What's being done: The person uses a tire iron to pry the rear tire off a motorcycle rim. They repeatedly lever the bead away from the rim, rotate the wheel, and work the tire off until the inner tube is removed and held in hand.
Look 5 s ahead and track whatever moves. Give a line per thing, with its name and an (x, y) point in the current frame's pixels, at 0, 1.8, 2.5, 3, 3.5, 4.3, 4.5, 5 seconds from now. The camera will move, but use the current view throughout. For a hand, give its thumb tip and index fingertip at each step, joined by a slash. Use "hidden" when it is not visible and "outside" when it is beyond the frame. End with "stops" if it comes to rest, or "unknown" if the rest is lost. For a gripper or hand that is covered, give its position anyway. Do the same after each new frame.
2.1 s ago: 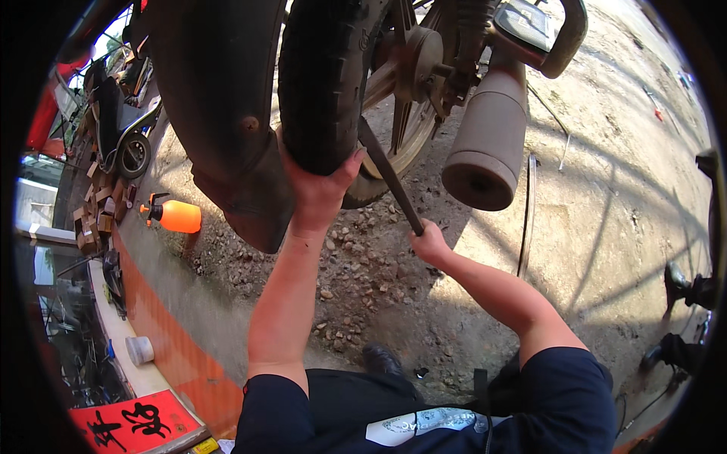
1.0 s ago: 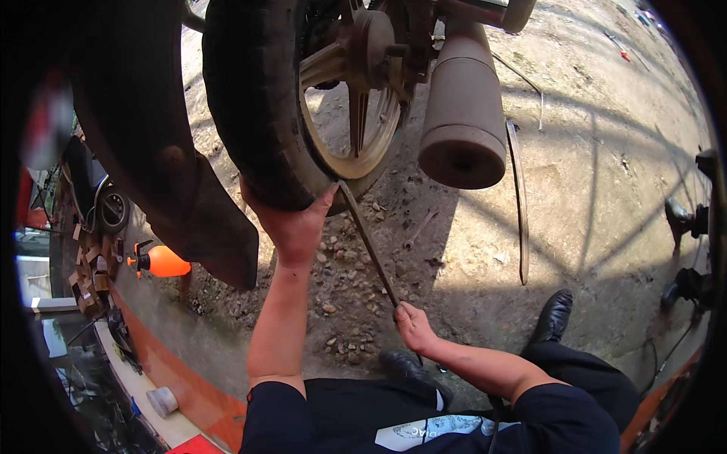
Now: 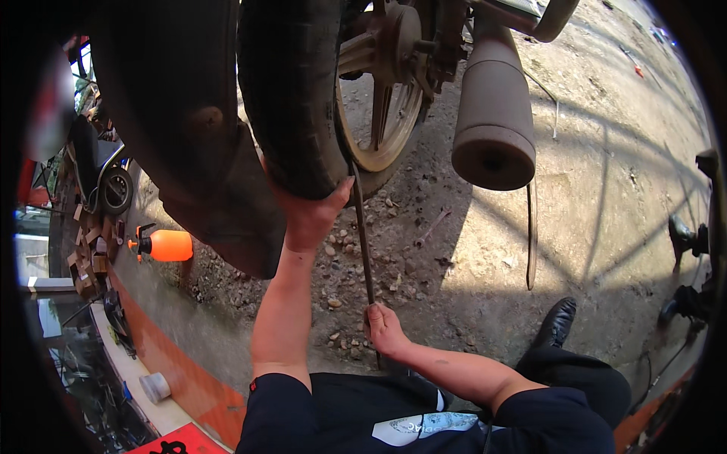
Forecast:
long steel tire iron: (367, 267) (426, 152) (495, 142) (508, 203) (495, 214) (386, 269) (385, 270) (445, 181)
motorcycle rear wheel with black tire: (335, 74) (347, 54) (338, 58) (351, 44) (340, 50) (346, 65) (344, 76) (355, 76)
left hand: (346, 182)/(278, 150) (252, 177)/(263, 153) (257, 194)/(273, 167) (274, 173)/(283, 148) (316, 185)/(276, 171) (346, 179)/(276, 143) (339, 181)/(273, 145) (369, 212)/(312, 144)
right hand: (367, 305)/(366, 322) (454, 149)/(454, 146) (519, 149)/(522, 147) (537, 215)/(537, 214) (517, 227)/(526, 226) (397, 312)/(399, 324) (393, 316)/(394, 333) (471, 205)/(482, 206)

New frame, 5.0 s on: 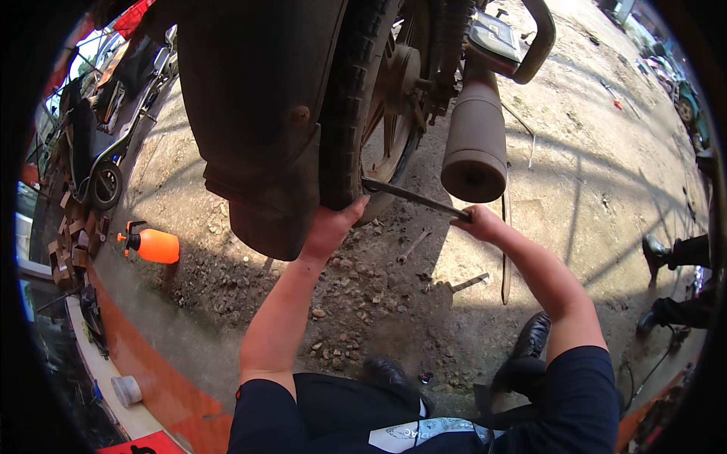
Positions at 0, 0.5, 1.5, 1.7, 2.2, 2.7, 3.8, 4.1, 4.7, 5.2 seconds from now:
long steel tire iron: (429, 203) (514, 244) (463, 246) (448, 249) (480, 223) (520, 146) (507, 148) stops
motorcycle rear wheel with black tire: (369, 102) (394, 96) (310, 84) (308, 83) (315, 82) (315, 72) (334, 72) (333, 73) (338, 76) (333, 81)
left hand: (370, 215)/(328, 154) (386, 185)/(356, 163) (401, 247)/(383, 237) (408, 218)/(399, 192) (374, 199)/(374, 180) (354, 206)/(355, 192) (373, 210)/(371, 195) (370, 212)/(369, 195) (375, 199)/(370, 193) (366, 212)/(363, 201)
right hand: (452, 225)/(462, 226) (529, 256)/(538, 247) (446, 276)/(443, 263) (457, 291)/(454, 284) (469, 258)/(472, 259) (479, 181)/(488, 191) (466, 183)/(462, 187) (466, 185)/(463, 188) stops

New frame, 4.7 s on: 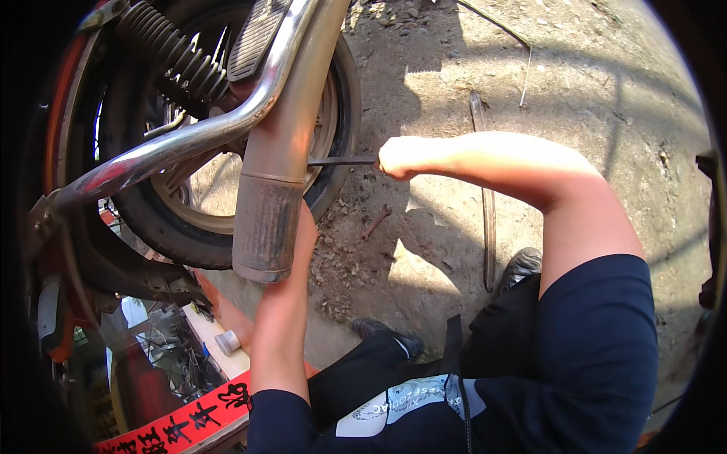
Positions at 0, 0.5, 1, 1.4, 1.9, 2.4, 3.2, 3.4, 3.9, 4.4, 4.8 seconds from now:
long steel tire iron: (363, 160) (370, 159) (422, 165) (485, 200) stops
motorcycle rear wheel with black tire: (222, 125) (224, 127) (218, 126) (218, 130) (223, 137) (212, 129) (210, 130) (211, 134) (221, 139) (216, 143) (217, 137)
left hand: (301, 209)/(297, 202) (300, 219)/(296, 210) (299, 220)/(294, 210) (294, 225)/(289, 215) (303, 228)/(300, 219) (289, 225)/(284, 212) (315, 222)/(306, 205) (314, 215)/(309, 204) (296, 217)/(290, 207) stops
right hand: (392, 168)/(396, 169) (390, 168)/(402, 169) (466, 182)/(472, 179) (355, 213)/(347, 203) (317, 212)/(313, 207) (318, 220)/(307, 210) (320, 203)/(316, 199) (332, 174)/(333, 172) (280, 229)/(274, 228) (275, 221)/(268, 215) (266, 219)/(257, 221)

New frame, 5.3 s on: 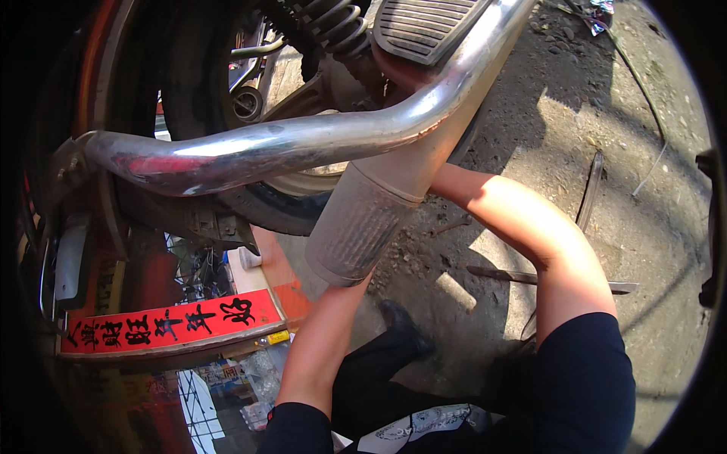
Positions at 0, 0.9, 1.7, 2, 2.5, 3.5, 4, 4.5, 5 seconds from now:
motorcycle rear wheel with black tire: (307, 96) (311, 86) (326, 86) (315, 98) (305, 122) (305, 119) (316, 110) (328, 84) (305, 87)
black rubber inner tube: hidden hidden (454, 165) (464, 164) (469, 183) (476, 176) (490, 163) (487, 129) (476, 134)
left hand: (385, 222)/(379, 198) (273, 223)/(242, 204) (279, 207)/(271, 200) (330, 217)/(310, 205) (263, 197)/(249, 188) (245, 172)/(232, 163) (268, 197)/(251, 180) (337, 213)/(313, 204) (244, 182)/(232, 172)
right hand: (367, 190)/(355, 176) (351, 196)/(341, 183) (427, 214)/(427, 202) (377, 193)/(368, 174) (435, 233)/(429, 219) (425, 228)/(431, 215) (431, 213)/(422, 190) (465, 162)/(465, 156) (421, 160)/(426, 142)

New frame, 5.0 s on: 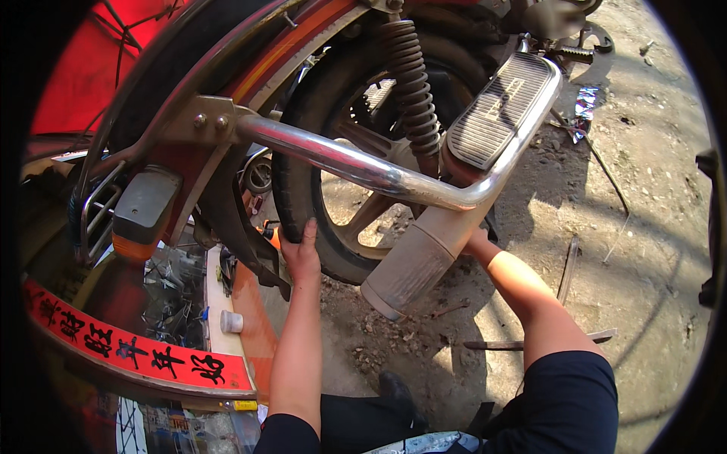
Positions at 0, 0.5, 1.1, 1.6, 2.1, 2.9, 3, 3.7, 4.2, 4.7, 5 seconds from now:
motorcycle rear wheel with black tire: (381, 159) (375, 171) (378, 176) (368, 179) (373, 172) (372, 182) (373, 181) (372, 186) (381, 179) (392, 171) (391, 189)
black rubber inner tube: (490, 225) (493, 271) (398, 119) (491, 266) (502, 230) (512, 263) (515, 274) (470, 284) (483, 271) (403, 292) (403, 292)
left hand: (311, 219)/(296, 210) (310, 221)/(296, 214) (373, 269)/(347, 254) (324, 250)/(305, 237) (325, 248)/(303, 234) (343, 256)/(318, 244) (345, 257)/(319, 245) (305, 251)/(309, 236) (303, 242)/(321, 224) (341, 239)/(354, 226) (350, 234)/(366, 223)
right hand: (443, 243)/(448, 229) (504, 298)/(505, 284) (482, 227)/(480, 208) (530, 300)/(534, 299) (460, 259)/(471, 239) (493, 292)/(498, 283) (487, 284)/(491, 273) (450, 313)/(453, 304) (432, 293)/(422, 272) (402, 295)/(402, 257) (399, 291)/(404, 254)

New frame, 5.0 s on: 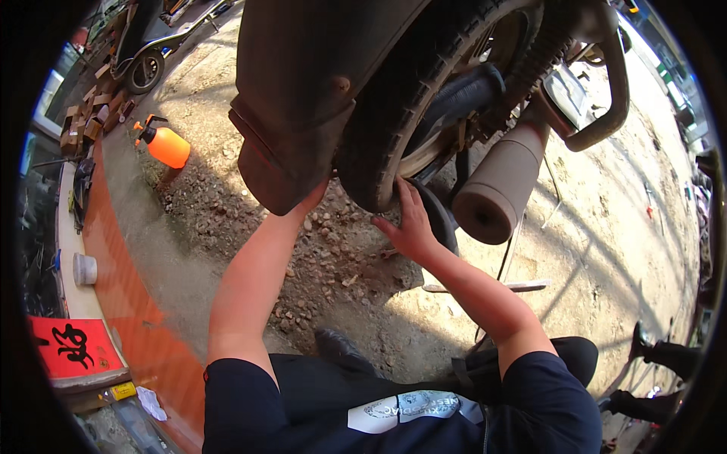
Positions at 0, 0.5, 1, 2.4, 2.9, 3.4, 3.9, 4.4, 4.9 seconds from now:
long steel tire iron: (507, 287) (492, 294) (468, 299) (255, 189) (268, 164) (344, 116) (390, 113) (408, 104) (414, 111)
motorcycle rear wheel with black tire: (420, 102) (422, 134) (424, 175) (412, 127) (415, 125) (423, 125) (408, 125) (416, 121) (420, 121)
left hand: (327, 140)/(346, 132) (325, 135)/(343, 128) (350, 169)/(359, 172) (246, 202)/(256, 210) (258, 159)/(264, 169) (298, 69)/(297, 74) (335, 49)/(340, 58) (371, 43)/(361, 47) (413, 94)/(404, 87)
right hand: (385, 225)/(408, 180) (482, 301)/(493, 290) (476, 302)/(478, 298) (401, 215)/(432, 172) (399, 218)/(431, 174) (401, 224)/(440, 185) (383, 211)/(425, 173) (382, 216)/(427, 179) (382, 219)/(427, 185)

